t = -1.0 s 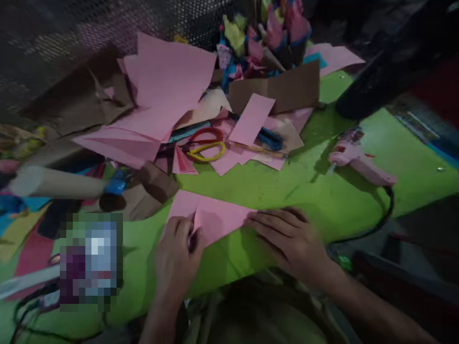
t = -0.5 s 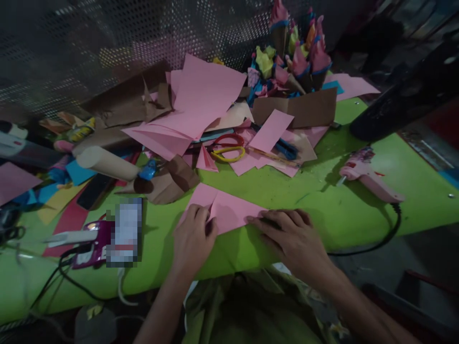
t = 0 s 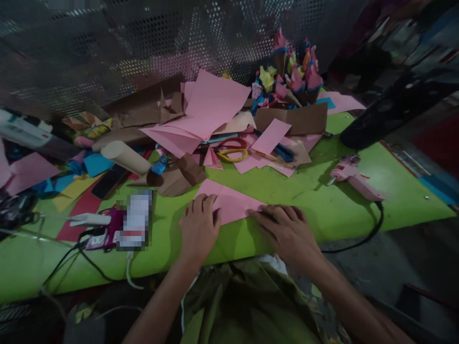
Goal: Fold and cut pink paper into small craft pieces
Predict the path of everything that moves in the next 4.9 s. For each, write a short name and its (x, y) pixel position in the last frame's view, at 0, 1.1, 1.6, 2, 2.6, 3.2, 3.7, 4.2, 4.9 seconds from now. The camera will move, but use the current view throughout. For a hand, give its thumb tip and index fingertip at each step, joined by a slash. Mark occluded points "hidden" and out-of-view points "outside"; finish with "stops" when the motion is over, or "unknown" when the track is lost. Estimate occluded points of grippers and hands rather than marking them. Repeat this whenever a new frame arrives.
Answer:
folded pink paper: (227, 204) (217, 204) (219, 204) (219, 207) (214, 219) (231, 237) (230, 243) (228, 231) (226, 215)
left hand: (217, 210)/(214, 198) (238, 242)/(237, 214) (232, 246)/(234, 217) (204, 259)/(208, 231) (222, 261)/(218, 229) (217, 264)/(226, 245) (202, 255)/(204, 240) (198, 244)/(201, 241) (199, 235)/(197, 238)
right hand: (263, 225)/(249, 210) (239, 249)/(230, 224) (270, 229)/(262, 209) (271, 230)/(262, 210) (260, 254)/(252, 244) (260, 253)/(239, 237) (256, 246)/(238, 235) (251, 238)/(243, 234) (243, 218)/(247, 201)

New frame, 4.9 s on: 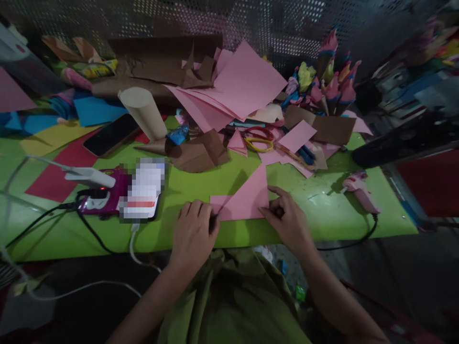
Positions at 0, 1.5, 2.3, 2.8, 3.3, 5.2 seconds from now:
folded pink paper: (245, 201) (253, 226) (269, 205) (241, 209) (244, 217) hidden
left hand: (215, 215)/(212, 218) (214, 251)/(227, 236) (243, 204)/(233, 178) (222, 198)/(230, 178) (224, 224)/(241, 218) unknown
right hand: (262, 206)/(266, 191) (269, 247)/(258, 247) (275, 230)/(273, 211) (283, 221)/(279, 222) (283, 230)/(277, 229) (192, 199)/(182, 196)

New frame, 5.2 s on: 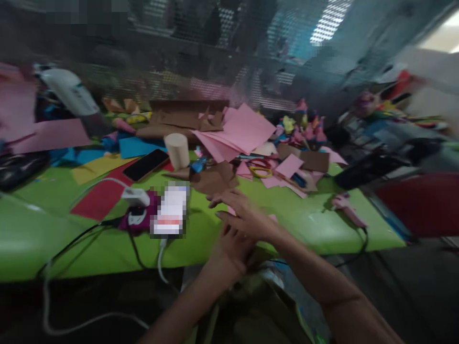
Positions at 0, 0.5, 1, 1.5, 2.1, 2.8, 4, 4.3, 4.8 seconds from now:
blue utility knife: (298, 179) (298, 174) (298, 169) (332, 181) (344, 201) (313, 241) (309, 242) (307, 245) (303, 248)
right hand: (219, 212)/(212, 209) (299, 173)/(294, 169) (297, 174)/(295, 168) (338, 185)/(330, 181) (359, 213)/(341, 201) (325, 247)/(308, 234) (328, 250)/(309, 237) (329, 254)/(309, 241) (323, 259)/(306, 244)

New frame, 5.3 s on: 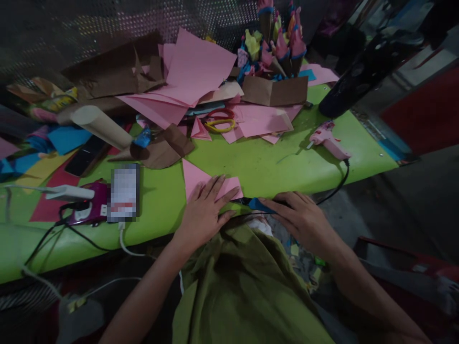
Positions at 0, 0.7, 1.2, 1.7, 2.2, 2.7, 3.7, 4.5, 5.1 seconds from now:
folded pink paper: (208, 183) (220, 182) (220, 183) (220, 186) (220, 187) (219, 187) (198, 160) (197, 144) (198, 161)
blue utility knife: (257, 204) (259, 199) (250, 205) (245, 207) (236, 212) (225, 219) hidden hidden (268, 119)
pink paper strip: hidden hidden hidden hidden hidden hidden (211, 150) (244, 102) (245, 106)
left hand: (233, 211)/(237, 188) (221, 198)/(231, 182) (223, 198)/(232, 182) (210, 196)/(221, 180) (211, 196)/(222, 180) (211, 197)/(222, 181) (200, 152)/(198, 156) (191, 137)/(189, 143) (181, 132)/(186, 136)
right hand: (275, 213)/(260, 200) (277, 208)/(263, 195) (265, 214)/(252, 202) (261, 216)/(247, 203) (251, 220)/(236, 208) (245, 224)/(228, 215) (229, 114)/(226, 113) (238, 103)/(237, 103) (199, 149)/(218, 152)

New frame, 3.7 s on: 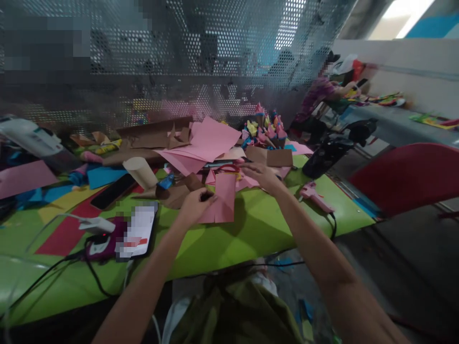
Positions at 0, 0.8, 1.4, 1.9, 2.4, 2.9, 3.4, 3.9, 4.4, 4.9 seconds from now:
folded pink paper: (215, 203) (216, 190) (216, 203) (215, 202) (205, 201) (208, 199) (207, 197) (204, 195) stops
red and yellow scissors: (228, 174) (228, 174) (228, 174) (228, 174) (228, 174) (228, 178) (249, 166) (230, 176) (240, 186) (250, 201)
pink paper strip: (226, 195) (252, 163) (253, 169) stops
left hand: (218, 196)/(215, 199) (214, 184)/(209, 188) (207, 181)/(208, 183) (208, 180)/(208, 184) (203, 179)/(199, 180) (208, 184)/(204, 184) (208, 187)/(203, 180) (205, 185)/(201, 179) stops
right hand: (242, 170)/(238, 169) (248, 164)/(247, 164) (219, 194)/(232, 197) (218, 192)/(231, 197) (246, 171)/(241, 171) (235, 182)/(234, 173) (248, 180)/(242, 168) (221, 188)/(224, 173) (228, 197)/(229, 182) (238, 209)/(239, 203)

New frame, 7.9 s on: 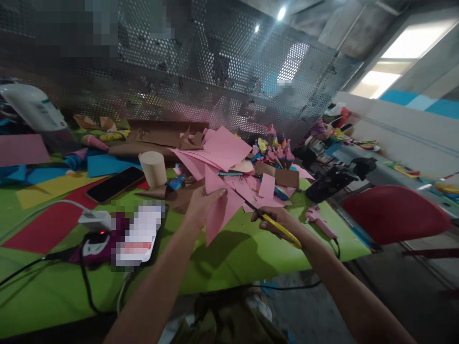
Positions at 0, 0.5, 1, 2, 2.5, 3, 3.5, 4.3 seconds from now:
folded pink paper: (221, 204) (221, 205) (223, 206) (225, 207) (225, 208) (228, 210) stops

